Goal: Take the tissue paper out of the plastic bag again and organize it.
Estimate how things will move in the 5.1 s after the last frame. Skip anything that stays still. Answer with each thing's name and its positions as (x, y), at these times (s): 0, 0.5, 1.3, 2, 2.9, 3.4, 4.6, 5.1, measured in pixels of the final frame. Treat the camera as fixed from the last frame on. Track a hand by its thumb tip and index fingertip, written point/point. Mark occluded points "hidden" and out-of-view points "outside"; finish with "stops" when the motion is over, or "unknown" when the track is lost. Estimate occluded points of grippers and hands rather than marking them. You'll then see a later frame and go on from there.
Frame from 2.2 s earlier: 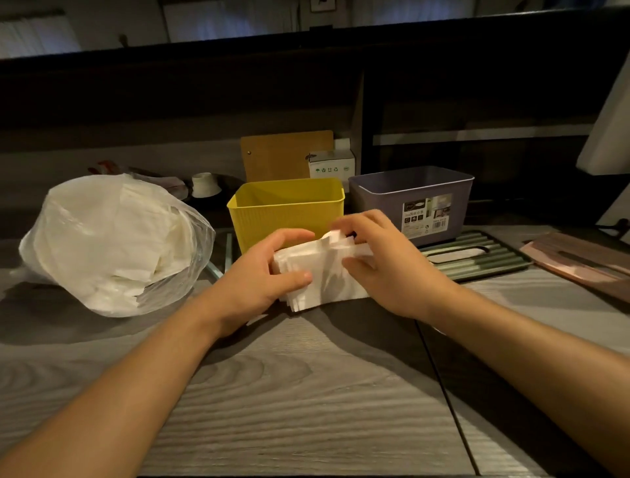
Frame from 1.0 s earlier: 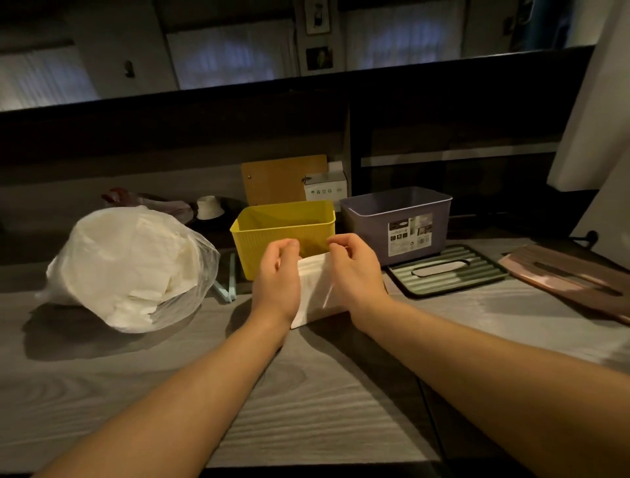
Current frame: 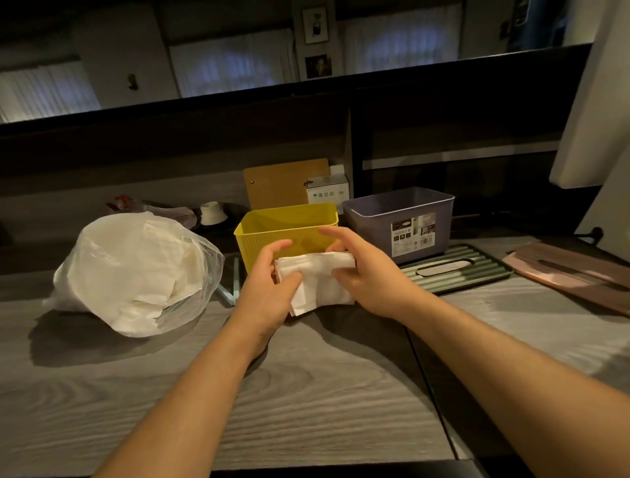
stack of white tissues: (317, 281) (316, 275) (316, 254) (317, 271) (321, 279) (321, 280) (315, 282) (315, 280)
left hand: (299, 270)/(290, 235) (301, 291)/(288, 227) (313, 265)/(303, 245) (301, 255)/(295, 234) (294, 242)/(300, 238) (295, 243)/(299, 239) (287, 254)/(297, 259) (286, 257)/(296, 259)
right hand: (332, 271)/(317, 227) (330, 272)/(323, 221) (323, 255)/(338, 223) (329, 263)/(327, 207) (319, 245)/(327, 221) (332, 247)/(330, 223) (321, 277)/(323, 269) (321, 274)/(329, 272)

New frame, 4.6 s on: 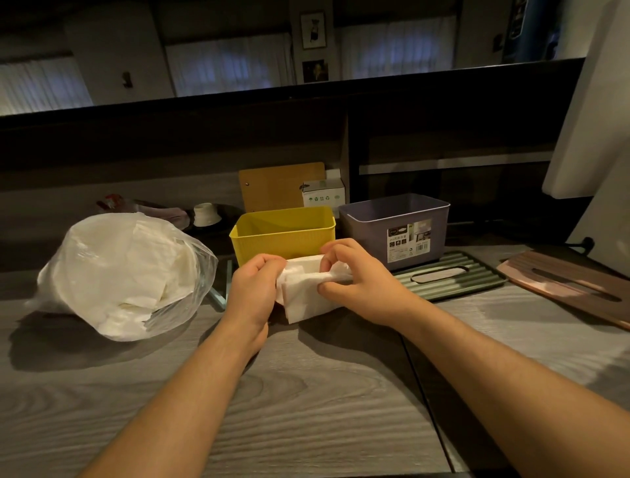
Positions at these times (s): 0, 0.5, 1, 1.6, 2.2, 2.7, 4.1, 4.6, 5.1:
stack of white tissues: (309, 288) (309, 286) (318, 283) (312, 282) (309, 284) (322, 287) (310, 279) (308, 276) (368, 189)
left hand: (281, 259)/(292, 264) (280, 261)/(291, 264) (310, 266)/(298, 238) (298, 286)/(284, 234) (298, 288)/(278, 235) (318, 268)/(314, 255) (300, 285)/(294, 240) (309, 258)/(299, 246) (300, 257)/(313, 258)
right hand: (316, 283)/(318, 275) (315, 280)/(324, 277) (326, 270)/(325, 233) (320, 286)/(317, 233) (325, 279)/(322, 228) (314, 257)/(335, 203) (325, 272)/(329, 224) (313, 261)/(331, 224) (376, 183)/(386, 177)

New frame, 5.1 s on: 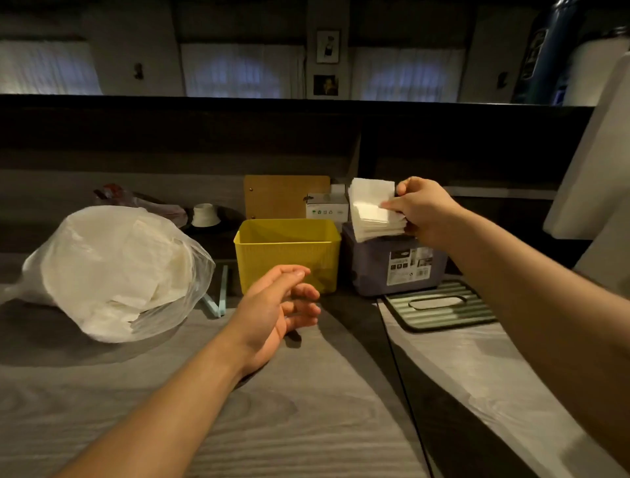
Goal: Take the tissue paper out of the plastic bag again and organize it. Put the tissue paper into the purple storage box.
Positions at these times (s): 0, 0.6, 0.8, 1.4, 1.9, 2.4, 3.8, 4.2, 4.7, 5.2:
stack of white tissues: (375, 209) (364, 233) stops
stack of white tissues: hidden hidden hidden hidden hidden hidden (205, 283) (298, 318) (315, 341) (287, 301)
left hand: (301, 271)/(314, 272) (306, 278)/(319, 279) (306, 279)/(319, 280) (307, 278)/(318, 281) (207, 311)/(222, 306) (145, 332)/(155, 304) (141, 308)/(150, 317) (288, 297)/(285, 274) (294, 305)/(299, 281) (285, 283)/(290, 272)
right hand: (383, 204)/(394, 198) (386, 245)/(367, 247) (380, 248)/(364, 249) (369, 216)/(374, 227) (164, 259)/(148, 255) (131, 274)/(162, 258) (197, 290)/(209, 275) (300, 310)/(298, 287) (349, 327)/(335, 313) (313, 279)/(313, 262)

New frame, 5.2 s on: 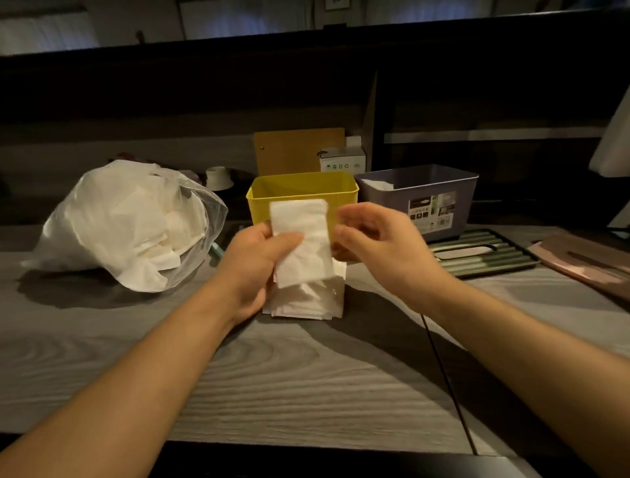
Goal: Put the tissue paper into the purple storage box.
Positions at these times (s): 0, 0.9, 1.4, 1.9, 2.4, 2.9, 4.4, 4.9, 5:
stack of white tissues: (304, 254) (284, 260) (283, 261) (311, 258) (318, 269) (293, 255) (284, 258) (286, 257) (292, 255)
left hand: (301, 236)/(305, 225) (277, 237)/(282, 228) (276, 238)/(281, 227) (286, 239)/(296, 227) (327, 242)/(332, 231) (293, 245)/(295, 228) (278, 247)/(283, 232) (276, 249)/(281, 232) (279, 247)/(282, 227)
right hand: (330, 229)/(329, 213) (321, 287)/(309, 277) (326, 308)/(303, 282) (350, 229)/(340, 222) (328, 233)/(332, 216) (379, 197)/(383, 205) (320, 294)/(312, 285) (319, 278)/(317, 281) (334, 246)/(328, 258)

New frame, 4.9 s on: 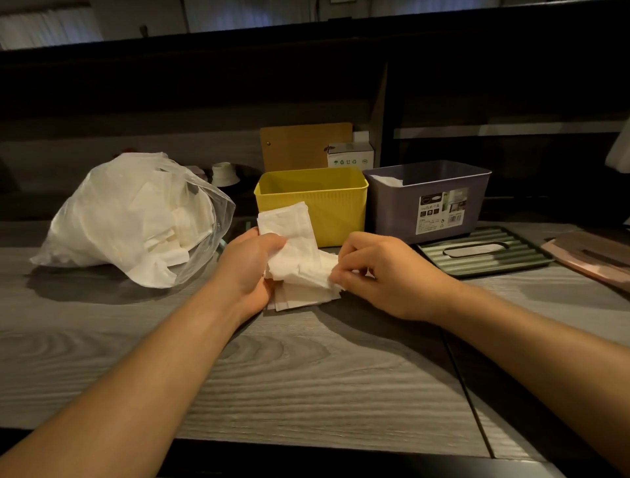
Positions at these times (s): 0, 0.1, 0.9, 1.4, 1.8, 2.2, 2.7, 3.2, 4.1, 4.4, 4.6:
stack of white tissues: (294, 254) (301, 252) (305, 259) (324, 252) (332, 259) (324, 259) (325, 248) (290, 247) (251, 230) (255, 231) (260, 234)
left hand: (284, 246)/(289, 228) (287, 243)/(290, 223) (296, 246)/(304, 228) (305, 241)/(312, 224) (321, 236)/(333, 237) (310, 233)/(327, 233) (302, 234)/(321, 228) (286, 234)/(293, 226) (242, 217)/(241, 211) (248, 217)/(247, 213) (253, 213)/(254, 211)
right hand: (329, 275)/(327, 279) (344, 243)/(337, 255) (358, 305)/(327, 268) (363, 225)/(352, 215) (343, 221)/(337, 215) (353, 232)/(346, 241) (373, 196)/(378, 214) (335, 293)/(330, 279) (302, 281)/(290, 254) (305, 282)/(295, 267) (334, 273)/(320, 248)

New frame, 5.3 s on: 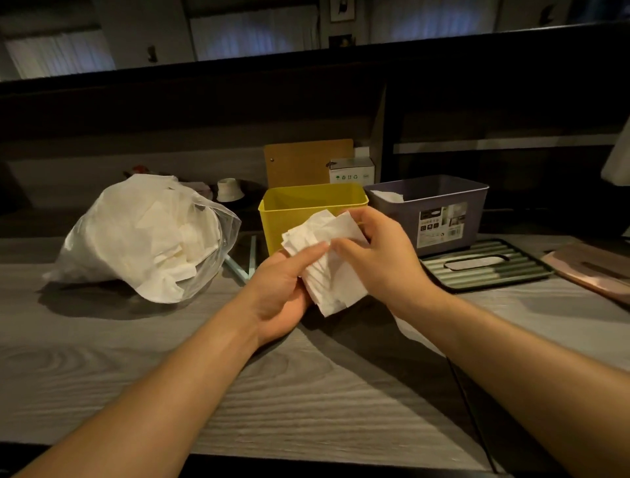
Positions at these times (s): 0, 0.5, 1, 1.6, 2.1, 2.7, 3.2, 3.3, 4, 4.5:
stack of white tissues: (327, 263) (315, 277) (343, 271) (343, 276) (345, 272) (343, 272) (341, 269) (340, 274) (348, 257) (429, 165)
left hand: (325, 242)/(329, 226) (327, 250)/(330, 236) (332, 267)/(315, 216) (316, 230)/(328, 231) (328, 278)/(326, 209) (329, 281)/(323, 212) (334, 274)/(320, 212) (328, 269)/(321, 218) (349, 257)/(337, 232) (336, 254)/(350, 250)
right hand: (329, 235)/(339, 206) (309, 275)/(322, 212) (353, 241)/(356, 215) (362, 229)/(353, 229) (357, 269)/(356, 210) (360, 272)/(355, 208) (361, 268)/(358, 204) (358, 276)/(356, 209) (359, 239)/(376, 211) (438, 151)/(434, 141)

